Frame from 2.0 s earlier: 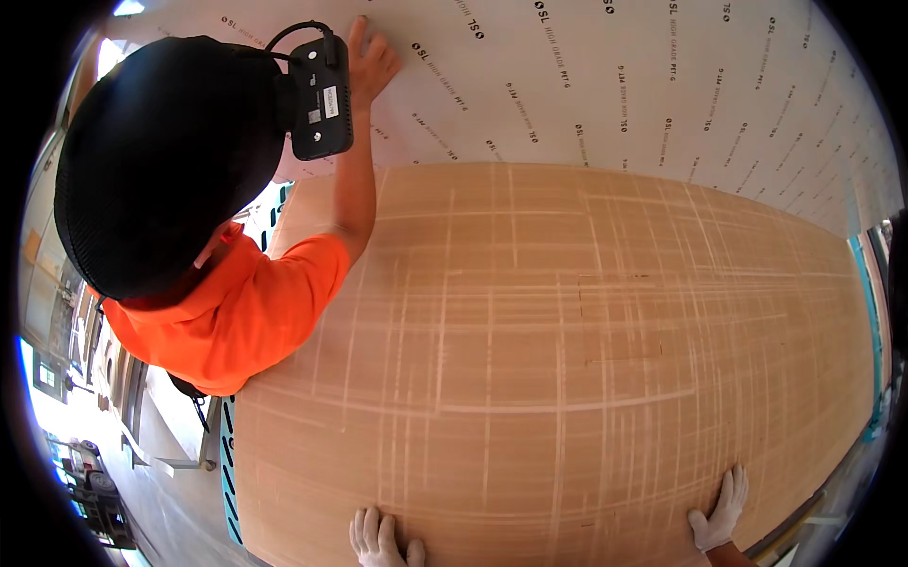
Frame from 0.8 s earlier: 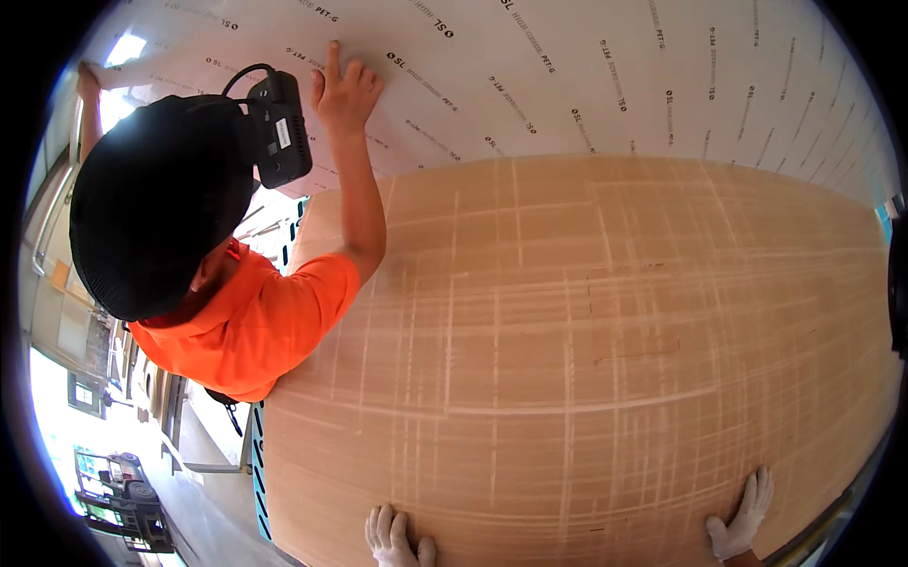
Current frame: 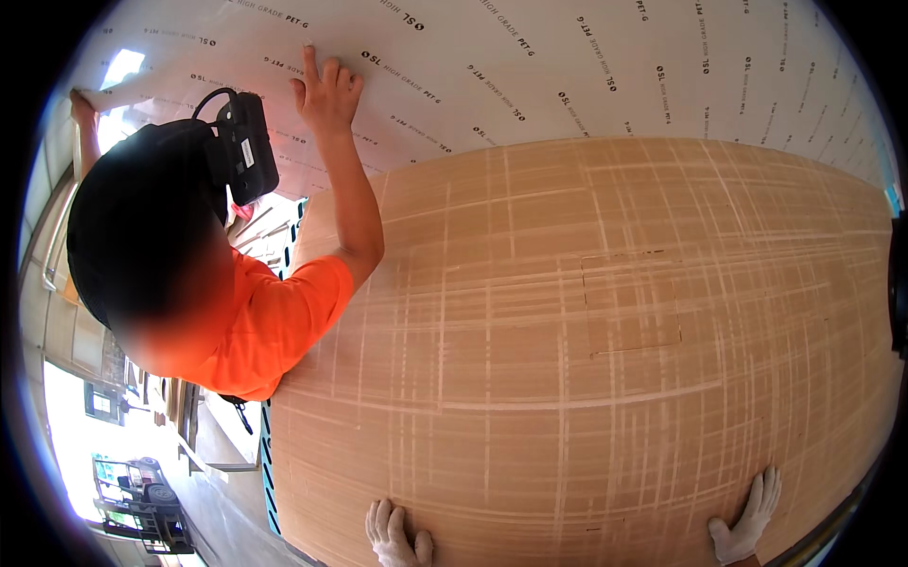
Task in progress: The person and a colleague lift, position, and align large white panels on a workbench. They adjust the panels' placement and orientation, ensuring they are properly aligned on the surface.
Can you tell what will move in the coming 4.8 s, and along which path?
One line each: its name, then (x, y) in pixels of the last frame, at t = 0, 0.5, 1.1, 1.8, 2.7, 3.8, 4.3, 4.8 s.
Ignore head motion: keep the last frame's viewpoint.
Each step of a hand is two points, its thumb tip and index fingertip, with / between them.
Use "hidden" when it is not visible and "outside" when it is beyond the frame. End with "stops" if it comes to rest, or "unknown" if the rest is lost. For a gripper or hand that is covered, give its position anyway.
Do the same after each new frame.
left hand: (420, 531)/(399, 508) (421, 531)/(399, 508) (427, 531)/(405, 512) (436, 481)/(419, 463) outside outside outside outside
right hand: (715, 518)/(761, 472) (716, 517)/(762, 471) (711, 516)/(759, 472) (692, 483)/(737, 447) outside outside outside unknown

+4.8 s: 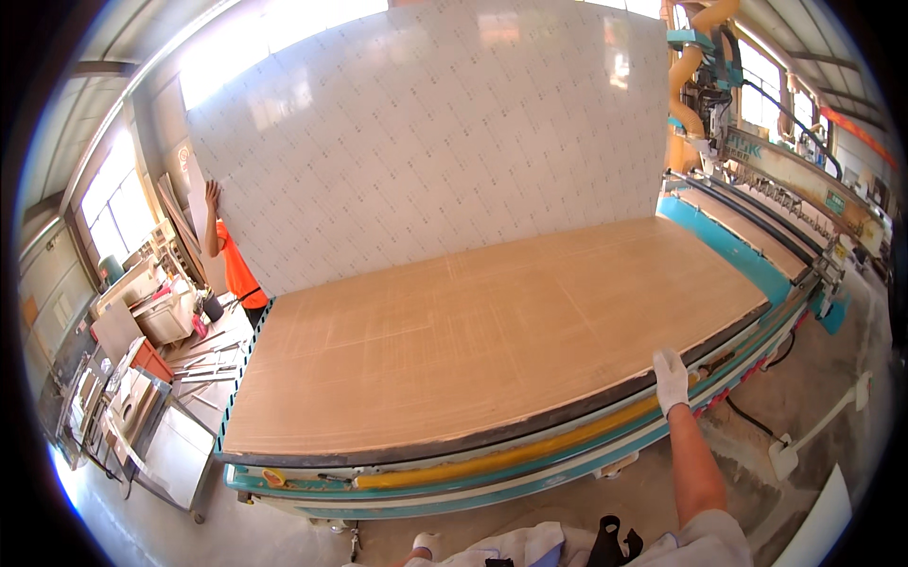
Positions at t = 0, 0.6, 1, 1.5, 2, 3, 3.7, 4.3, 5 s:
left hand: (442, 534)/(442, 538) (525, 447)/(524, 444) (594, 405)/(586, 395) (619, 392)/(601, 378) (619, 400)/(599, 390) (704, 423)/(692, 434) (708, 391)/(694, 399) unknown
right hand: (656, 354)/(662, 348) (697, 328)/(702, 321) (764, 318)/(764, 315) (834, 310)/(829, 308) (797, 271)/(792, 270) (716, 290)/(712, 275) stops

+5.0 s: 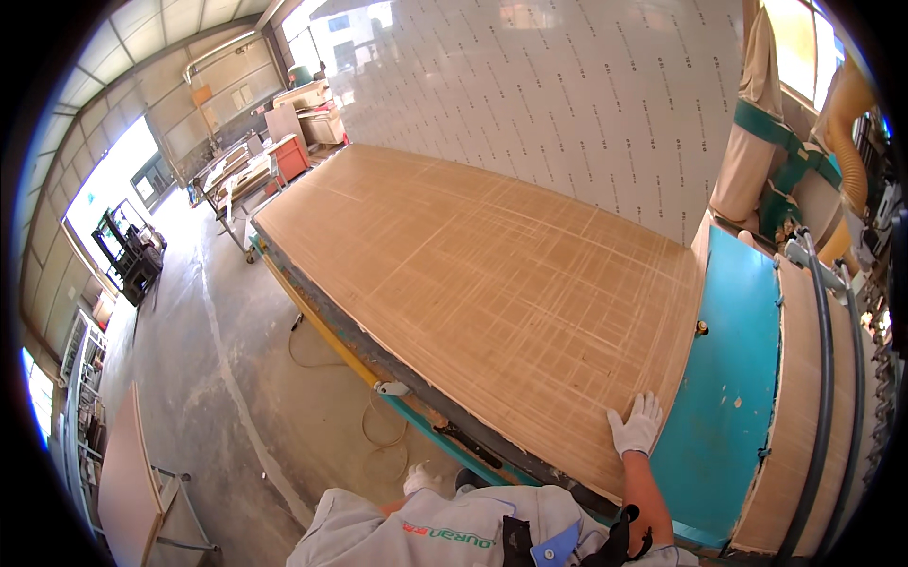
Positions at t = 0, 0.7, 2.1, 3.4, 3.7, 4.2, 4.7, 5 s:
left hand: (442, 477)/(421, 465) (443, 473)/(422, 462) (445, 471)/(427, 461) (422, 500)/(402, 497) (436, 484)/(414, 481) (438, 481)/(418, 476) (444, 482)/(431, 477) (440, 450)/(420, 433)

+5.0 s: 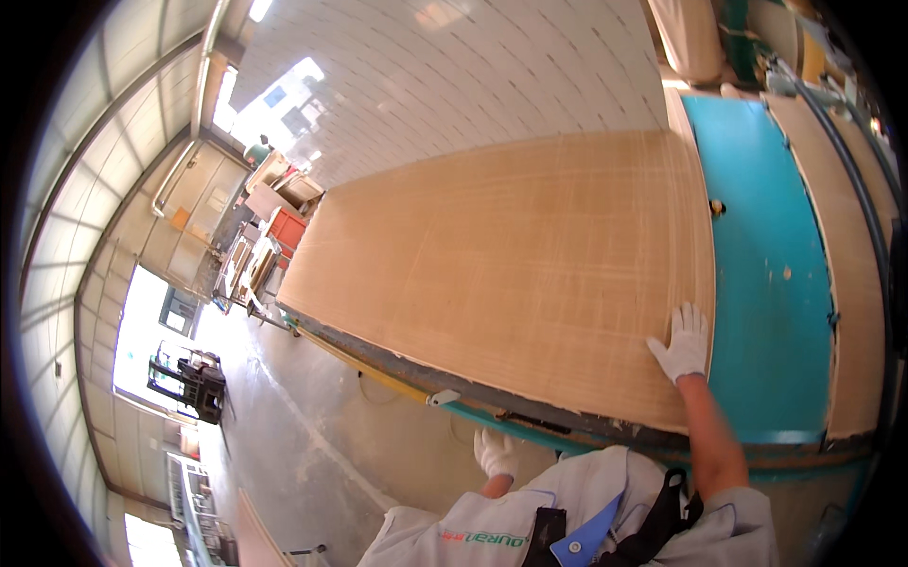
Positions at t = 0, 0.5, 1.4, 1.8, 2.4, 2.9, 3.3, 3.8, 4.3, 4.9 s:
large white panel with printed film: (440, 64) (440, 64) (440, 64) (440, 64) (440, 64) (440, 64) (343, 98) (432, 248) (455, 277) (468, 294)
left hand: (512, 435)/(488, 427) (536, 394)/(517, 376) (563, 384)/(550, 366) (563, 382)/(548, 364) (565, 378)/(551, 362) (563, 379)/(546, 362) (554, 366)/(525, 346) (338, 542)/(427, 484) (528, 497)/(544, 486) (543, 504)/(553, 495)
right hand: (653, 341)/(680, 308) (654, 338)/(680, 305) (656, 337)/(681, 305) (655, 336)/(681, 304) (689, 213)/(710, 183) unknown

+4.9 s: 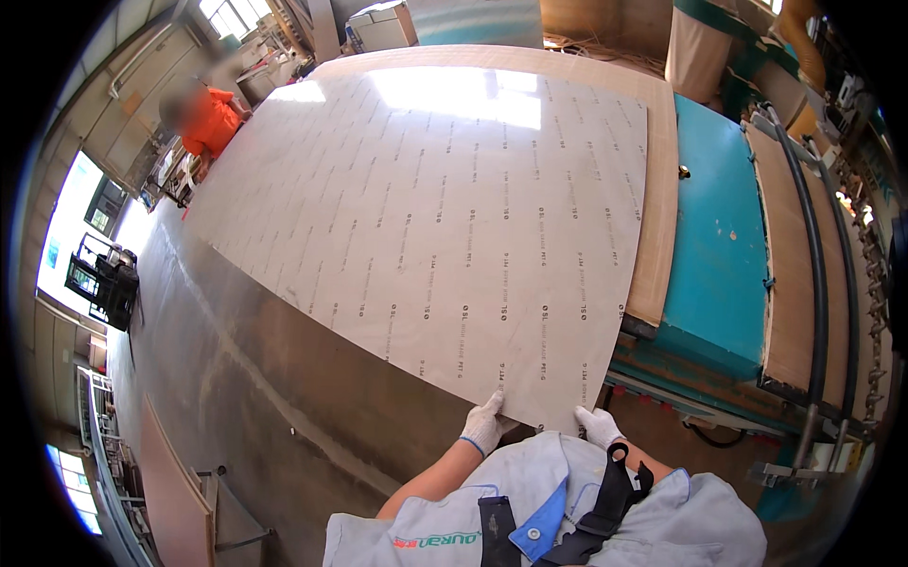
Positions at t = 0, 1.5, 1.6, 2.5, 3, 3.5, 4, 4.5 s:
large white panel with printed film: (433, 191) (416, 214) (423, 229) (433, 216) (423, 210) (398, 200) (366, 199) (356, 202)
left hand: (499, 393)/(505, 388) (508, 392)/(515, 394) (507, 397)/(516, 401) (348, 350)/(355, 349) (365, 354)/(362, 354) (357, 245)/(334, 242) (363, 259)/(346, 250) (367, 260)/(348, 250)
right hand: (575, 408)/(575, 415) (593, 391)/(600, 396) (600, 368)/(612, 354) (506, 218)/(514, 206) (506, 210)/(517, 199) (608, 299)/(627, 273) (604, 327)/(637, 305) (610, 325)/(640, 304)

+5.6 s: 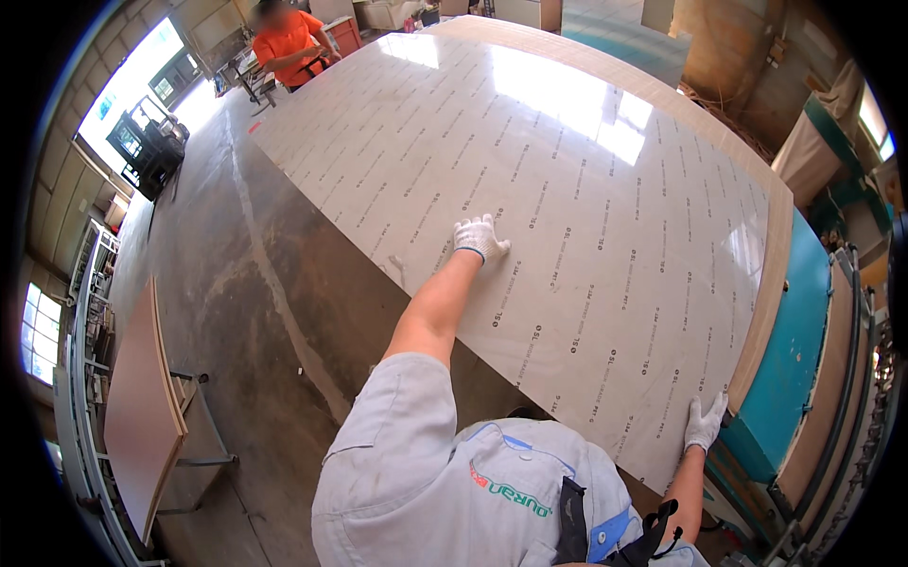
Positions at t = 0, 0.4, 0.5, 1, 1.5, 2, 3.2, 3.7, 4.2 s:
large white panel with printed film: (514, 177) (514, 175) (514, 174) (516, 176) (509, 174) (415, 160) stops
left hand: (507, 245)/(485, 222) (506, 245)/(484, 222) (506, 246)/(484, 222) (507, 249)/(485, 222) (423, 291)/(395, 267) (298, 279)/(284, 280) (188, 66)/outside (107, 193)/(93, 176) (118, 159)/(103, 154)

